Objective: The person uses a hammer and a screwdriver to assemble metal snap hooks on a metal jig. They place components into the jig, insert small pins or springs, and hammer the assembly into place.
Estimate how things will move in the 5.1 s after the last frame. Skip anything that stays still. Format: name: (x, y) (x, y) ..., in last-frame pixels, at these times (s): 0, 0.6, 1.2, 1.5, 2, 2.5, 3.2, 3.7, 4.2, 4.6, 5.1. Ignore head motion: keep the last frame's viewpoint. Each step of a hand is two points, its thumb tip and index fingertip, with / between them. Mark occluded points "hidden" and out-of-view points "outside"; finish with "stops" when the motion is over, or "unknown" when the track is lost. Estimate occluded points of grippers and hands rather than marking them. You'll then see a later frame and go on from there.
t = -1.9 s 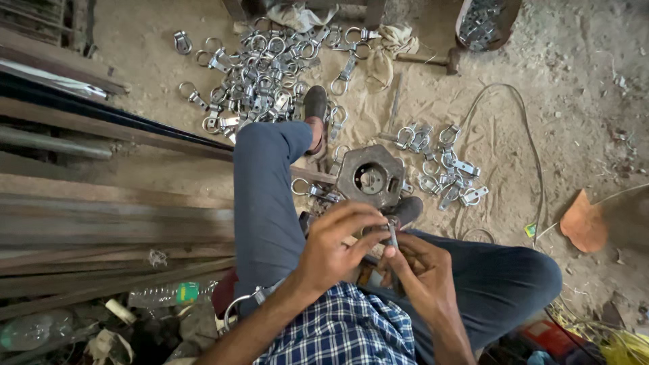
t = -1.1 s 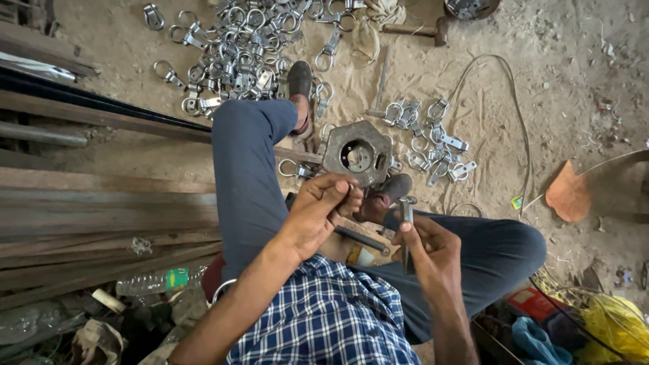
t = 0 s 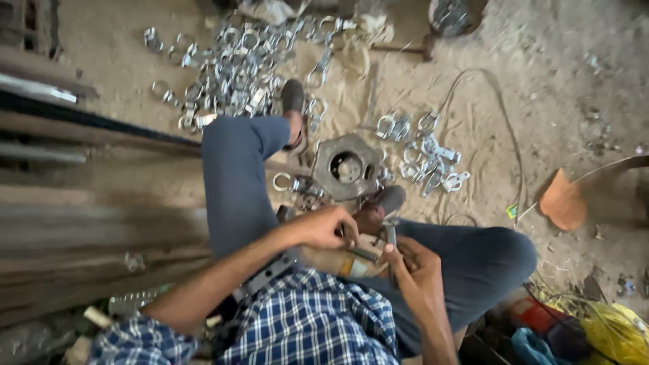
thick steel bolt-like punch: (390, 241) (421, 244) (395, 234) (371, 232) (355, 246) (386, 233) hidden hidden hidden hidden hidden
left hand: (350, 245)/(357, 242) outside (352, 213)/(359, 198) (358, 225)/(359, 213) (342, 244)/(347, 228) (323, 248)/(326, 232) (366, 279)/(366, 281) (358, 273)/(367, 263) (326, 227)/(332, 208) (266, 197)/(204, 176) (246, 175)/(238, 169)
right hand: (390, 247)/(385, 246) (418, 249)/(412, 243) (389, 244)/(386, 236) (367, 247)/(371, 226) (354, 260)/(359, 242) (387, 242)/(385, 231) (476, 324)/(485, 321) (422, 339)/(430, 332) (478, 330)/(490, 323) (461, 290)/(517, 288) (435, 263)/(477, 257)

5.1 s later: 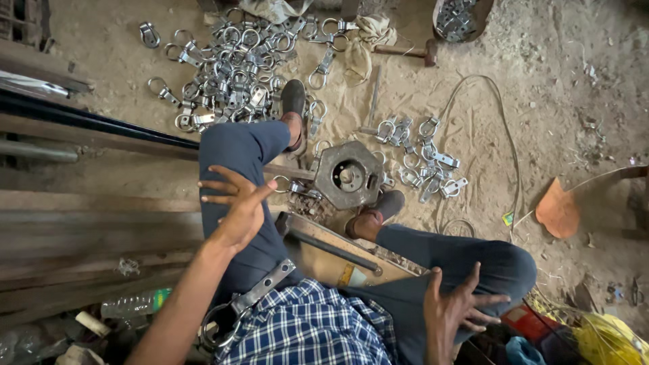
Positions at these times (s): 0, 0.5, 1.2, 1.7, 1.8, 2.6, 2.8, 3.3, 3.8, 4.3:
left hand: (254, 175)/(243, 168) (311, 180)/(278, 157) (360, 208)/(399, 216) (363, 210)/(400, 219) (369, 213)/(403, 233) (390, 228)/(414, 256) (388, 232)/(409, 269) (393, 231)/(369, 261) (391, 230)/(392, 257) (364, 247)/(366, 247)
right hand: (436, 269)/(478, 265) (429, 268)/(456, 252) (370, 241)/(376, 211) (358, 250)/(389, 205) (363, 254)/(386, 207) (381, 254)/(374, 242) (382, 255)/(379, 243) (384, 249)/(378, 228) (405, 242)/(388, 209) (419, 252)/(433, 222)

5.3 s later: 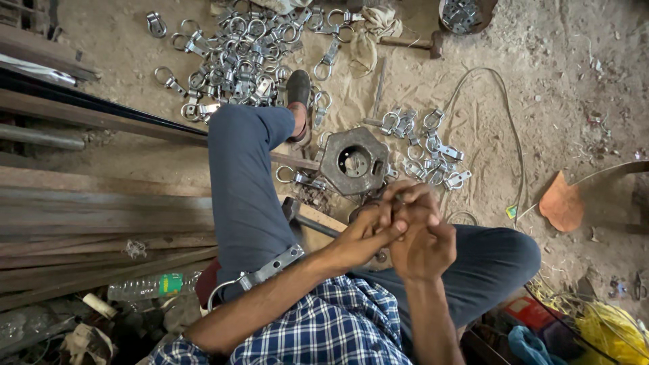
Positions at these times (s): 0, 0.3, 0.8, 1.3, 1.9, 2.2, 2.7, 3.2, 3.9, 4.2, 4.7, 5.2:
steel ring hook with flat strap: (256, 277) (256, 277) (256, 277) (256, 277) (256, 277) (256, 277) (256, 277) (256, 277) (256, 277) (244, 337) (265, 306) (254, 276)
flat yellow strip with white piece: hidden hidden hidden hidden hidden hidden (352, 264) (352, 264) (352, 264) (352, 264) (352, 264) (358, 276)
left hand: (401, 230)/(396, 232) (399, 236)/(394, 229) (395, 221)/(397, 221) (394, 228)/(400, 211) (396, 230)/(409, 210) (393, 226)/(401, 213) (355, 200)/(367, 195) (336, 198)/(335, 188) (289, 251)/(279, 239) (293, 304)/(290, 287) (271, 307)/(279, 275) (264, 280)/(263, 270)
right hand: (435, 221)/(411, 199) (429, 222)/(411, 204) (403, 217)/(387, 208) (413, 209)/(381, 213) (413, 209)/(380, 220) (409, 206)/(377, 226) (383, 214)/(371, 222) (364, 254)/(356, 243) (368, 270)/(361, 254) (366, 274)/(355, 257) (370, 275)/(361, 265) (366, 272)/(364, 266)

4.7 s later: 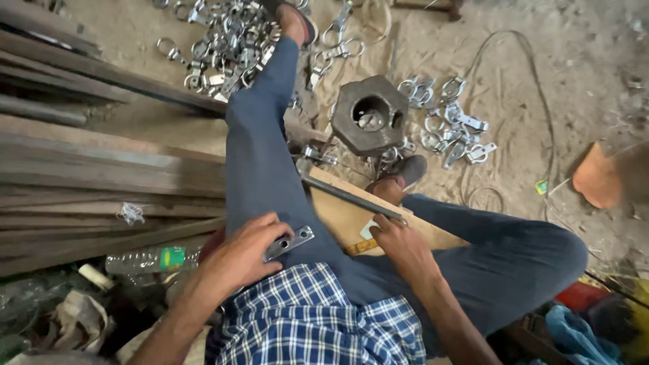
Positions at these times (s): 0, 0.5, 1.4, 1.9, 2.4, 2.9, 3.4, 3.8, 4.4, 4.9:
steel ring hook with flat strap: (272, 250) (264, 230) (344, 134) (380, 101) (378, 109) (369, 109) (367, 111) (376, 107) (371, 113) (377, 112)
flat yellow strip with white piece: (362, 246) (374, 247) (364, 221) (413, 177) (415, 170) (404, 169) (435, 177) hidden hidden hidden
left hand: (281, 271)/(289, 238) (273, 242)/(272, 233) (341, 141)/(342, 133) (373, 110)/(372, 94) (368, 132)/(356, 89) (349, 126)/(338, 89) (348, 116)/(328, 91) (340, 129)/(323, 121) (347, 135)/(335, 120) (344, 122)/(334, 111)
right hand: (387, 243)/(376, 234) (382, 240)/(380, 234) (380, 231)/(380, 214) (415, 195)/(423, 184) (419, 188)/(426, 180) (409, 185)/(415, 180) (436, 183)/(438, 176) (448, 182)/(435, 190) (431, 115)/(415, 117) (425, 122)/(413, 123)

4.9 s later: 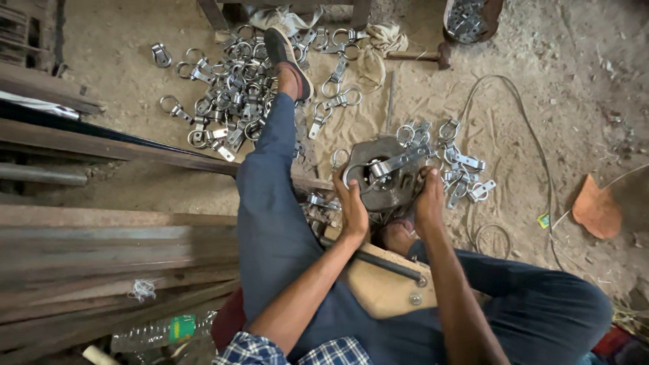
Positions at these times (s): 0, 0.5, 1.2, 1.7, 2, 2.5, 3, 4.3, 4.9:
flat yellow strip with white piece: hidden hidden (419, 182) (420, 185) (420, 198) (405, 222) (362, 244) (385, 246) (381, 247)
left hand: (353, 179)/(340, 165) (348, 168)/(352, 152) (347, 171)/(348, 153) (340, 166)/(346, 155) (346, 159)/(357, 150) stops
right hand: (435, 173)/(420, 171) (437, 185)/(418, 182) (425, 190)/(418, 185) (425, 193)/(425, 188) (427, 209)/(421, 204) (412, 231)/(418, 217) (384, 248)/(387, 244) (393, 248)/(392, 241) (384, 247)/(382, 238)

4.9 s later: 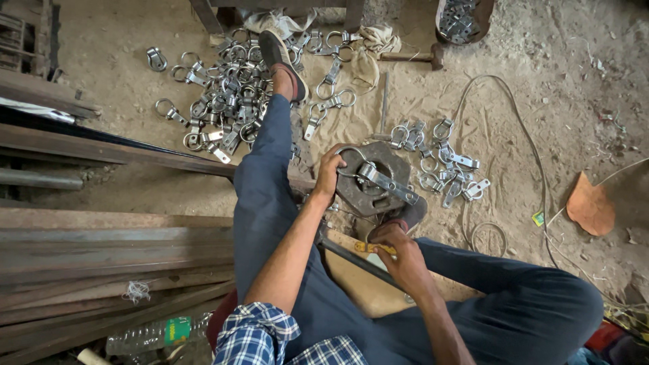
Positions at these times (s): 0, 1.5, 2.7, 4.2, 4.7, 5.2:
left hand: (342, 162)/(354, 151) (340, 161)/(340, 150) (350, 164)/(344, 148) (350, 155)/(350, 146) stops
right hand: (377, 249)/(375, 240) (427, 193)/(438, 181) (433, 203)/(431, 198) (408, 208)/(427, 182) (383, 217)/(409, 162) (389, 211)/(403, 164)

